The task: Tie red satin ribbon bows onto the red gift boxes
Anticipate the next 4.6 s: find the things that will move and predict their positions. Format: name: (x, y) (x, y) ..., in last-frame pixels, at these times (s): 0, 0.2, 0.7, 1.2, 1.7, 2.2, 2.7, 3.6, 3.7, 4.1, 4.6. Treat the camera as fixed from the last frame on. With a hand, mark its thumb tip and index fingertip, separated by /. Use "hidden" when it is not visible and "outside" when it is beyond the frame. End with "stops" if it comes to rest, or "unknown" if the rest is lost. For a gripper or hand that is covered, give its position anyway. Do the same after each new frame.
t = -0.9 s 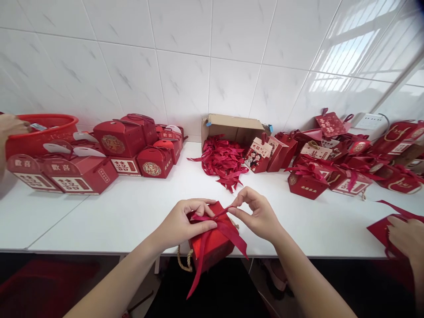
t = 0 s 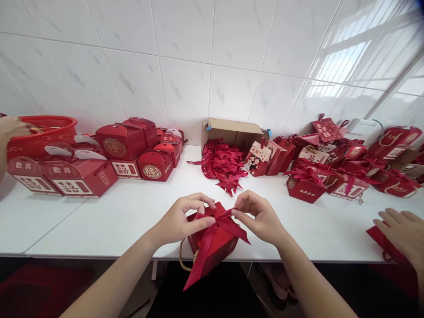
red hexagonal gift box with gold rope handles: (213, 241) (212, 247) (214, 252) (214, 249) (310, 199) stops
red satin ribbon bow: (218, 222) (216, 220) (217, 230) (216, 232) (312, 181) stops
red gift box with rounded flaps and red cord: (83, 177) (83, 177) (83, 177) (83, 177) (83, 177) (83, 177) (86, 176) (171, 210) (169, 197) (170, 190) (190, 189)
left hand: (213, 220)/(195, 225) (215, 212)/(197, 222) (219, 228)/(193, 232) (208, 209)/(207, 218) (166, 199)/(152, 179) (134, 168)/(95, 156) (106, 173)/(74, 168) (167, 223)/(152, 193) (155, 214)/(139, 193) (151, 201)/(153, 192) (196, 203)/(186, 175)
right hand: (232, 213)/(236, 211) (231, 212)/(234, 211) (233, 214)/(247, 215) (249, 283)/(233, 199) (295, 210)/(339, 208) (285, 224)/(292, 219) (285, 226)/(292, 220) (267, 228)/(260, 216) (249, 230)/(236, 215) (199, 189)/(197, 177) (200, 200)/(197, 175)

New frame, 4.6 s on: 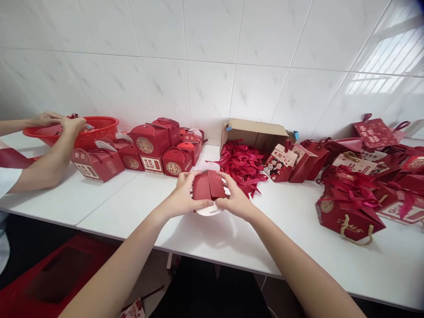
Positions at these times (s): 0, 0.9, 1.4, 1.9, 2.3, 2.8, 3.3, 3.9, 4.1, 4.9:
red gift box with rounded flaps and red cord: (208, 188) (213, 212) (213, 213) (214, 214) (222, 215) (226, 227) (228, 226) (225, 222) (231, 221) (208, 192)
red floral snack packet: hidden hidden (215, 207) (219, 214) (224, 221) (231, 231) (231, 234) (231, 236) (232, 228) (259, 202)
left hand: (212, 203)/(204, 173) (194, 231)/(207, 192) (195, 236)/(205, 193) (194, 233)/(200, 195) (203, 236)/(209, 199) (206, 243)/(210, 205) (209, 242)/(208, 207) (210, 237)/(214, 205) (216, 241)/(222, 207) unknown
right hand: (216, 199)/(215, 174) (211, 224)/(224, 190) (238, 223)/(233, 189) (247, 226)/(254, 194) (253, 230)/(257, 201) (260, 247)/(264, 215) (256, 257)/(262, 224) (244, 245)/(242, 237) (239, 253)/(233, 238) (276, 202)/(274, 209)

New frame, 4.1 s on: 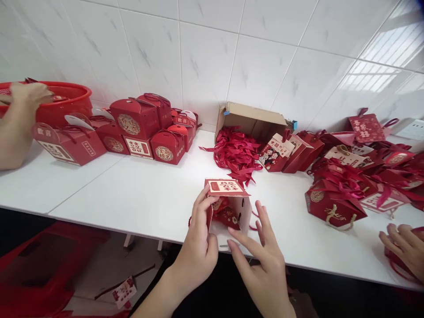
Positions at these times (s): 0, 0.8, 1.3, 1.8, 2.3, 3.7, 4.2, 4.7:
red gift box with rounded flaps and red cord: (227, 210) (203, 180) (189, 162) stops
red floral snack packet: (229, 218) (259, 192) (237, 211) (235, 232) (231, 231) (233, 200) hidden hidden
right hand: (234, 242)/(229, 228) (278, 193)/(275, 200) (255, 203)/(257, 213) (246, 236)/(250, 203) (237, 223)/(234, 213) (281, 199)/(274, 188) unknown

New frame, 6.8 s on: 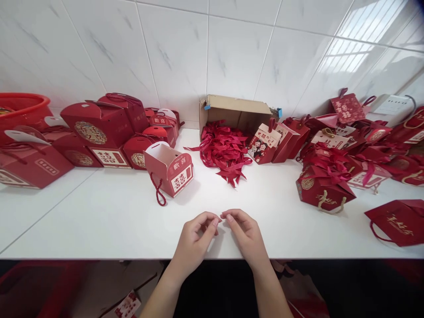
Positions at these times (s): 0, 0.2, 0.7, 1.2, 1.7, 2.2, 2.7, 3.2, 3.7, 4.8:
red floral snack packet: hidden hidden hidden hidden hidden hidden (271, 213) (267, 209) (236, 227) (222, 238)
red satin ribbon: hidden hidden hidden (233, 181) (222, 204) (220, 211) (213, 213) (200, 213) stops
left hand: (219, 217)/(222, 223) (220, 217)/(224, 223) (219, 222)/(223, 223) (207, 230)/(221, 219) (208, 231)/(225, 218) (228, 232)/(230, 236) (203, 210)/(199, 203) (201, 212)/(189, 200) (221, 233)/(220, 228) (214, 233)/(214, 240)
right hand: (228, 213)/(223, 215) (227, 214)/(222, 218) (224, 216)/(216, 219) (223, 200)/(227, 187) (226, 264)/(217, 236) (237, 291)/(229, 287) (219, 289)/(216, 283) (271, 203)/(271, 202) (233, 228)/(238, 216) (222, 236)/(218, 225)

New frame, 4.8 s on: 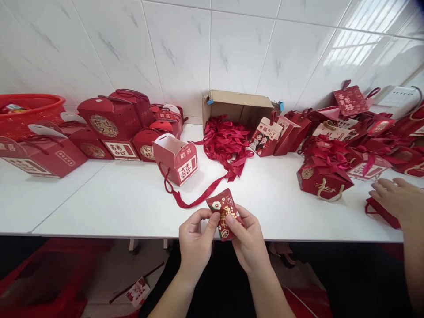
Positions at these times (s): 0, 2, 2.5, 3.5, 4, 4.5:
red gift box with rounded flaps and red cord: (176, 160) (179, 159) (220, 214) (218, 204) (220, 204) (221, 205)
red floral snack packet: (225, 214) (260, 231) hidden (214, 204) (215, 205) hidden
left hand: (218, 214)/(217, 220) (182, 162)/(163, 134) (210, 240)/(211, 192) (211, 226)/(215, 193) (217, 223)/(214, 181) (224, 230)/(217, 183)
right hand: (225, 214)/(221, 206) (267, 219)/(257, 210) (333, 224)/(342, 200) (239, 200)/(226, 200) (225, 229)/(224, 230) (229, 231)/(224, 229)

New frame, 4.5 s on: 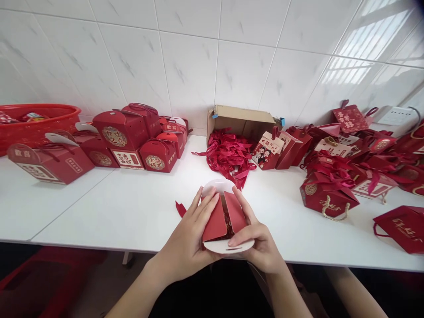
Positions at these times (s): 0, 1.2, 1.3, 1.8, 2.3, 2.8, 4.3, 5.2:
red gift box with rounded flaps and red cord: (225, 220) (154, 255) (149, 255) (194, 221) (196, 218) (199, 218) (215, 214) (216, 221)
red satin ribbon: (181, 209) (215, 200) (214, 201) (221, 224) (220, 226) (221, 227) (247, 220) (254, 219)
left hand: (227, 248)/(221, 196) (138, 261)/(141, 251) (133, 260)/(135, 250) (189, 220)/(186, 208) (194, 222)/(191, 205) (198, 220)/(195, 199) (219, 223)/(224, 209) (208, 217)/(221, 203)
right hand: (233, 249)/(227, 247) (192, 217)/(188, 211) (190, 220)/(187, 221) (235, 227)/(234, 247) (231, 233)/(229, 251) (232, 233)/(230, 251) (236, 218)/(235, 218) (247, 218)/(244, 215)

